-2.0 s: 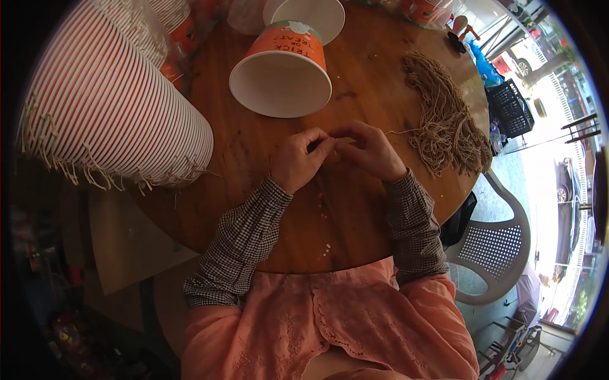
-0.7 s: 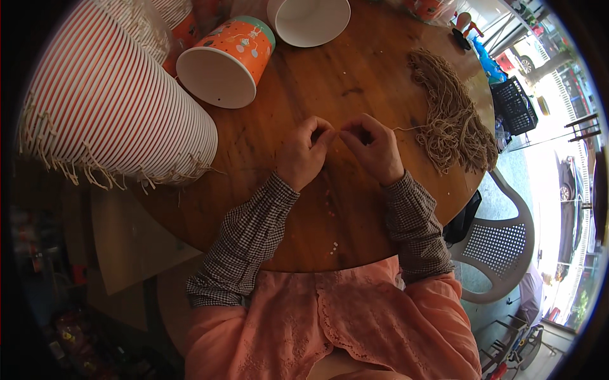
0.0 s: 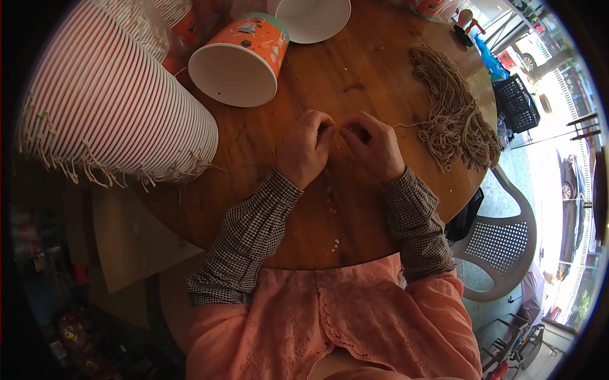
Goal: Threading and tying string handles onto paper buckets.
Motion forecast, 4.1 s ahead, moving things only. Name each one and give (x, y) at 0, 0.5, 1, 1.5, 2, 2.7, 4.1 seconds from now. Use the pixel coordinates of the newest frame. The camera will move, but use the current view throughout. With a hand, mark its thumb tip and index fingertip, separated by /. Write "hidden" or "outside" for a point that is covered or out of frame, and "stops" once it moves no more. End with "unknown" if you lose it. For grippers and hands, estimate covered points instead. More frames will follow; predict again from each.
orange trick-or-treat paper bucket: (242, 59) (272, 60) (321, 64) (318, 62) (323, 64) (302, 64) (298, 75)
piece of brown twine: (366, 127) (380, 125) (376, 118) (366, 122) stops
left hand: (333, 126)/(330, 121) (304, 123)/(303, 104) (316, 115)/(320, 104) (316, 113)/(311, 100) (313, 117)/(308, 107) (318, 118)/(314, 103) (330, 116)/(329, 102)
right hand: (345, 131)/(349, 125) (363, 112)/(363, 113) (358, 113)/(356, 109) (346, 120)/(347, 114) (352, 117)/(353, 113) (342, 116)/(343, 111) (339, 115)/(339, 107)

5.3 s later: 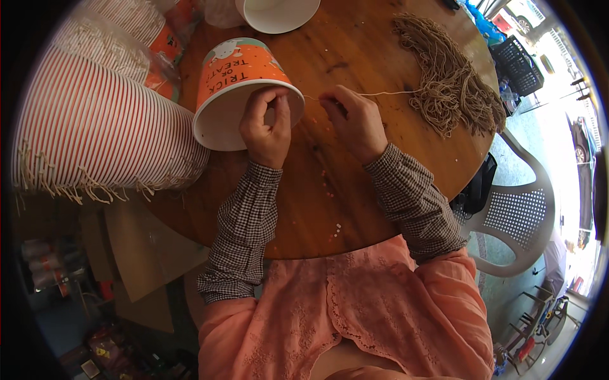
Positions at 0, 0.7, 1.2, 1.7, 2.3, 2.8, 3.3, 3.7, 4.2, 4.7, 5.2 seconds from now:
orange trick-or-treat paper bucket: (245, 93) (226, 82) (242, 81) (253, 85) (251, 87) (253, 86) (254, 86) (250, 89) (253, 89) stops
piece of brown twine: (360, 94) (347, 101) (358, 89) (345, 103) (342, 94) (342, 98) (345, 94) (352, 110) stops
left hand: (284, 96)/(283, 90) (289, 96)/(292, 91) (309, 101)/(305, 95) (302, 101)/(309, 98) (307, 105)/(311, 102) (308, 108)/(313, 106) (313, 107)/(312, 105) (324, 112)/(328, 111) (313, 104)/(320, 105) (319, 105)/(318, 104) (313, 110)/(319, 112)
right hand: (328, 101)/(328, 96) (314, 117)/(311, 108) (321, 107)/(317, 100) (337, 93)/(338, 89) (328, 109)/(322, 97) (329, 100)/(326, 100) (349, 88)/(351, 86) (330, 109)/(328, 103) (329, 107)/(327, 99) (330, 111)/(334, 106) (328, 110)/(329, 105)

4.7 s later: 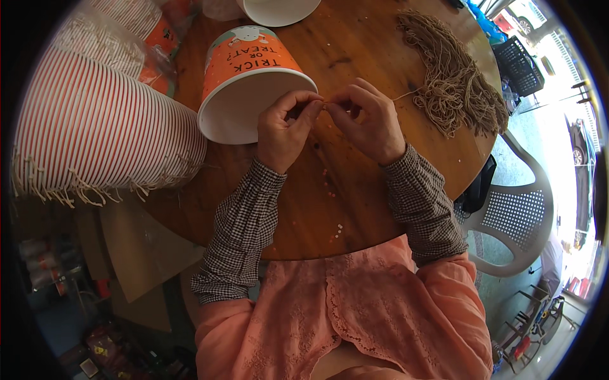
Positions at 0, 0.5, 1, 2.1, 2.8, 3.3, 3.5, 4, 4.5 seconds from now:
orange trick-or-treat paper bucket: (253, 83) (257, 85) (257, 83) (249, 87) (274, 81) (255, 86) (259, 70) (312, 53) (284, 67)
piece of brown twine: (352, 107) (354, 107) (354, 108) (350, 132) (346, 132) (318, 164) (306, 171) (291, 166) (317, 92)
left hand: (322, 102)/(321, 100) (315, 106)/(322, 108) (310, 101)/(320, 101) (294, 90)/(295, 88) (314, 104)/(324, 111) (317, 106)/(324, 114) (316, 104)/(322, 111) (296, 92)/(295, 89) (237, 79)/(230, 80)
right hand: (333, 108)/(338, 103) (331, 107)/(332, 101) (327, 109)/(328, 97) (329, 124)/(337, 122) (324, 129)/(326, 119) (304, 204)/(288, 196) (299, 218)/(284, 211) (298, 203)/(285, 200) (402, 82)/(394, 66)

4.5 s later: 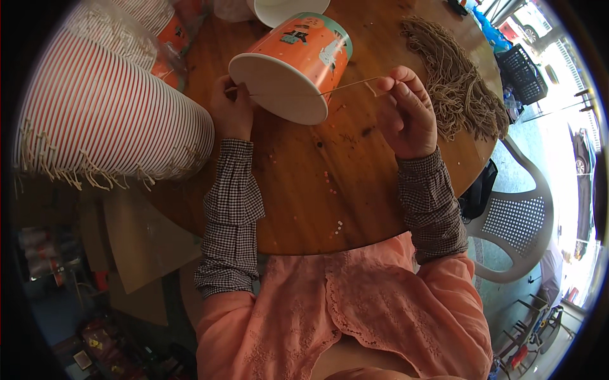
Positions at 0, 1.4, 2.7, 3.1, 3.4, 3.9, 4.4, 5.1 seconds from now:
orange trick-or-treat paper bucket: (291, 68) (209, 56) (209, 56) (209, 56) (209, 56) (213, 51) (272, 55) (287, 55)
piece of brown twine: (322, 93) (288, 111) (274, 114) (271, 115) (273, 117) (297, 117) (333, 86) (324, 115)
left hand: (245, 79)/(238, 79) (319, 102)/(317, 113) (325, 105)/(321, 107) (323, 106)/(320, 104) (322, 105)/(320, 105) (228, 66)/(191, 70) (300, 104)/(286, 82) (313, 110)/(305, 93)
right hand: (402, 84)/(395, 69) (343, 104)/(337, 97) (335, 115)/(338, 111) (335, 113)/(339, 113) (338, 110)/(338, 111) (349, 97)/(346, 102) (352, 92)/(351, 86) (332, 92)/(330, 96)

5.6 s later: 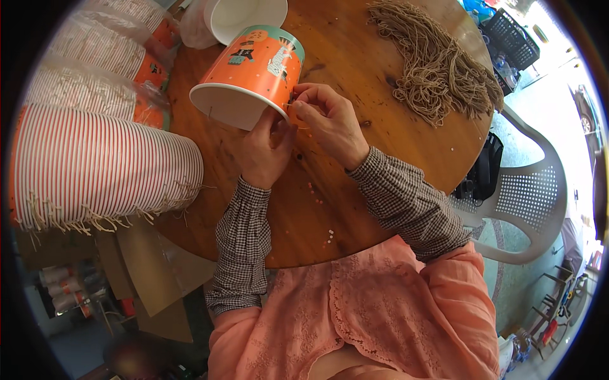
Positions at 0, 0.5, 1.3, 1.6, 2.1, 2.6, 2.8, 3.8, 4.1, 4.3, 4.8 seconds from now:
orange trick-or-treat paper bucket: (250, 76) (246, 87) (256, 71) (253, 70) (254, 68) (255, 70) (254, 74) (253, 89) (256, 83) (257, 80) (284, 74)
piece of brown twine: (298, 127) (300, 128) (291, 122) (300, 107) (312, 99) (306, 93) (302, 98) (296, 110) (305, 100) (305, 102) (290, 108)
left hand: (294, 124)/(282, 107) (287, 117)/(284, 104) (285, 116)/(284, 112) (302, 119)/(303, 113) (300, 108)/(301, 96) (295, 91)/(297, 84) (290, 90)/(291, 80) (290, 98)/(287, 91) (302, 103)/(300, 94) (297, 104)/(296, 94) (275, 100)/(277, 90)
right hand: (297, 105)/(298, 106) (297, 108)/(300, 104) (294, 108)/(302, 100) (295, 110)/(299, 101) (296, 103)/(298, 102) (319, 96)/(319, 93) (317, 105)/(314, 96) (306, 119)/(304, 111) (314, 104)/(314, 94) (315, 102)/(313, 94) (321, 99)/(318, 91)

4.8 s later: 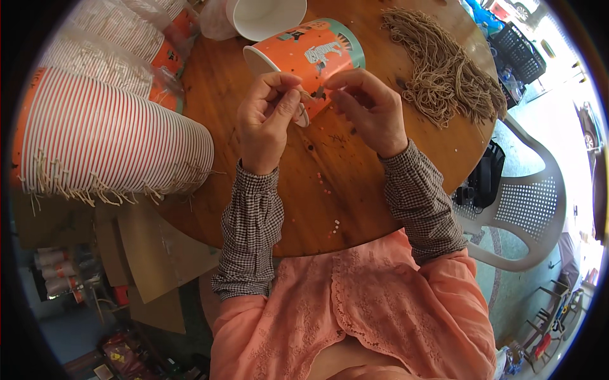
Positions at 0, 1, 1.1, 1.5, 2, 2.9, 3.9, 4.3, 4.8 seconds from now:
orange trick-or-treat paper bucket: (306, 63) (307, 63) (306, 63) (305, 62) (312, 75) (315, 66) stops
piece of brown twine: (308, 96) (321, 93) (323, 91) (331, 92) (315, 96) (329, 104) (319, 106) (323, 107) (325, 107)
left hand: (295, 87)/(297, 78) (309, 91)/(307, 82) (309, 90)/(305, 81) (313, 97)/(310, 91) (288, 89)/(293, 97) (324, 105)/(328, 110) (310, 100)/(311, 98) (317, 101)/(313, 96) (318, 103)/(317, 96)
right hand: (337, 91)/(335, 83) (335, 95)/(338, 88) (336, 95)/(342, 90) (352, 92)/(359, 86) (338, 99)/(342, 93) (334, 103)/(337, 95) (327, 108)/(333, 102) stops

